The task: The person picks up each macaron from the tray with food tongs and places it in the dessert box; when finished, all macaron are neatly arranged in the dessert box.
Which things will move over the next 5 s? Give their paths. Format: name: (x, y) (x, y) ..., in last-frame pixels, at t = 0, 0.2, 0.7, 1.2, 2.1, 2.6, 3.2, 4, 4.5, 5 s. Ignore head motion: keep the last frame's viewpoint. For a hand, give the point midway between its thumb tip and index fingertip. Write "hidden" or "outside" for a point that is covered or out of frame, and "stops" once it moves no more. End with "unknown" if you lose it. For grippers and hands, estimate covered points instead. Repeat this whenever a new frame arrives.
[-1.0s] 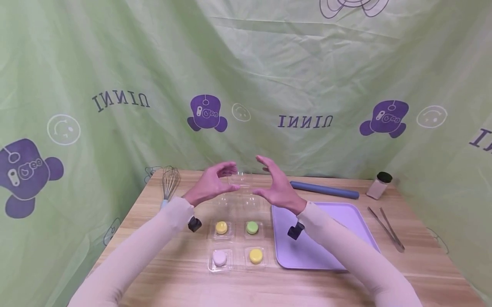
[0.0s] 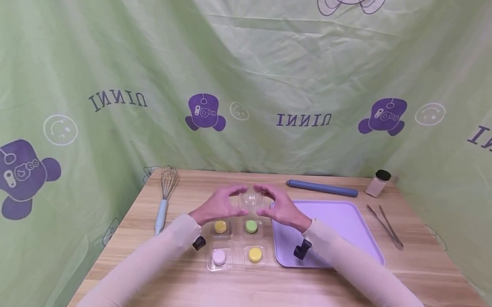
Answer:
clear plastic dome lid: (251, 201) (252, 206) (252, 219) (252, 222) stops
left hand: (248, 202) (249, 208) (251, 219) (250, 223) (250, 227) (249, 227) (249, 226) (220, 180) (203, 176) (212, 191)
right hand: (255, 201) (256, 207) (256, 219) (257, 223) (256, 225) (255, 225) (256, 225) (265, 182) (249, 171) (233, 191)

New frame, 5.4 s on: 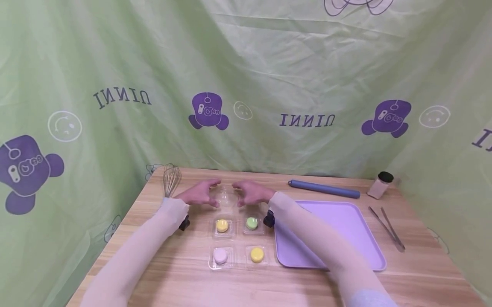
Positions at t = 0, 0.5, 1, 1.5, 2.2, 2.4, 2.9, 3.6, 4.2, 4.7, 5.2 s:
clear plastic dome lid: (224, 199) (226, 197) (229, 193) (228, 186) (234, 180) (232, 182) (230, 186) (228, 189) (223, 190) (220, 188) (228, 211)
left hand: (219, 194) (223, 195) (227, 192) (228, 186) (222, 175) (223, 175) (227, 182) (225, 186) (221, 188) (220, 187) (225, 211)
right hand: (234, 196) (233, 198) (232, 194) (232, 186) (241, 176) (239, 177) (238, 183) (236, 188) (229, 194) (235, 183) (237, 206)

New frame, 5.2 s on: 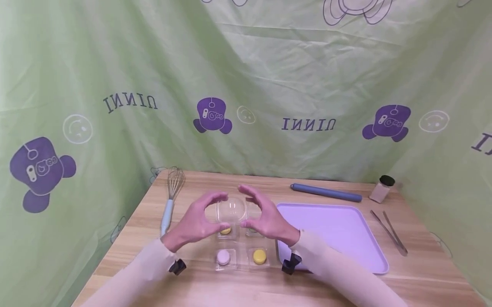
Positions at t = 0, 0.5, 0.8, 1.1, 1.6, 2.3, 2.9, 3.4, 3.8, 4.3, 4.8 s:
clear plastic dome lid: (231, 211) (229, 236) (226, 249) (224, 255) stops
left hand: (228, 211) (227, 235) (224, 250) (221, 259) (222, 258) (223, 262) (221, 263) (218, 260) (217, 258) (205, 210) (208, 159)
right hand: (239, 207) (235, 235) (230, 249) (226, 259) (228, 258) (230, 262) (228, 263) (227, 261) (229, 256) (232, 227) (257, 171)

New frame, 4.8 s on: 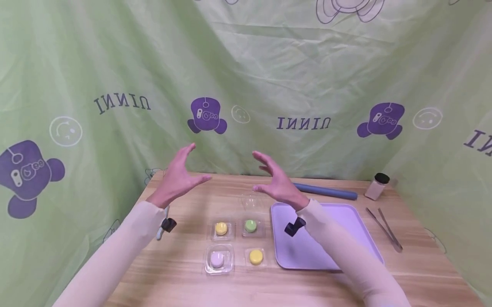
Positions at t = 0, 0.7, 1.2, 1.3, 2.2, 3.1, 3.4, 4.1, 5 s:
clear plastic dome lid: (251, 201) (251, 201) (251, 201) (251, 201) (250, 199) (251, 180) (244, 184) (244, 185) (243, 181)
left hand: (203, 160) (236, 184) (243, 197) (243, 197) (245, 198) (240, 175) (238, 177) (242, 183) (240, 182)
right hand: (252, 172) (264, 187) (259, 196) (259, 197) (254, 197) (258, 175) (253, 182) (252, 186) (250, 185)

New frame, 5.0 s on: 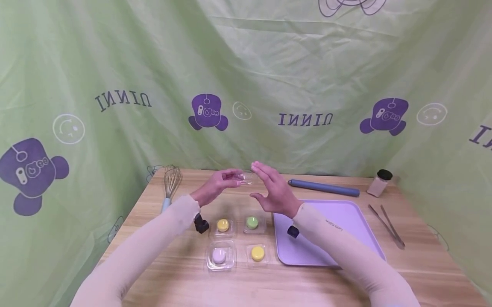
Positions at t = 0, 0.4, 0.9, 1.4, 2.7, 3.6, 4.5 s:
clear plastic dome lid: (244, 178) (247, 183) (250, 196) (254, 215) (259, 249) (259, 253) (255, 252)
left hand: (241, 179) (245, 185) (247, 195) (250, 215) (254, 251) (254, 257) (250, 256)
right hand: (251, 182) (257, 182) (258, 194) (259, 213) (262, 249) (262, 256) (259, 256)

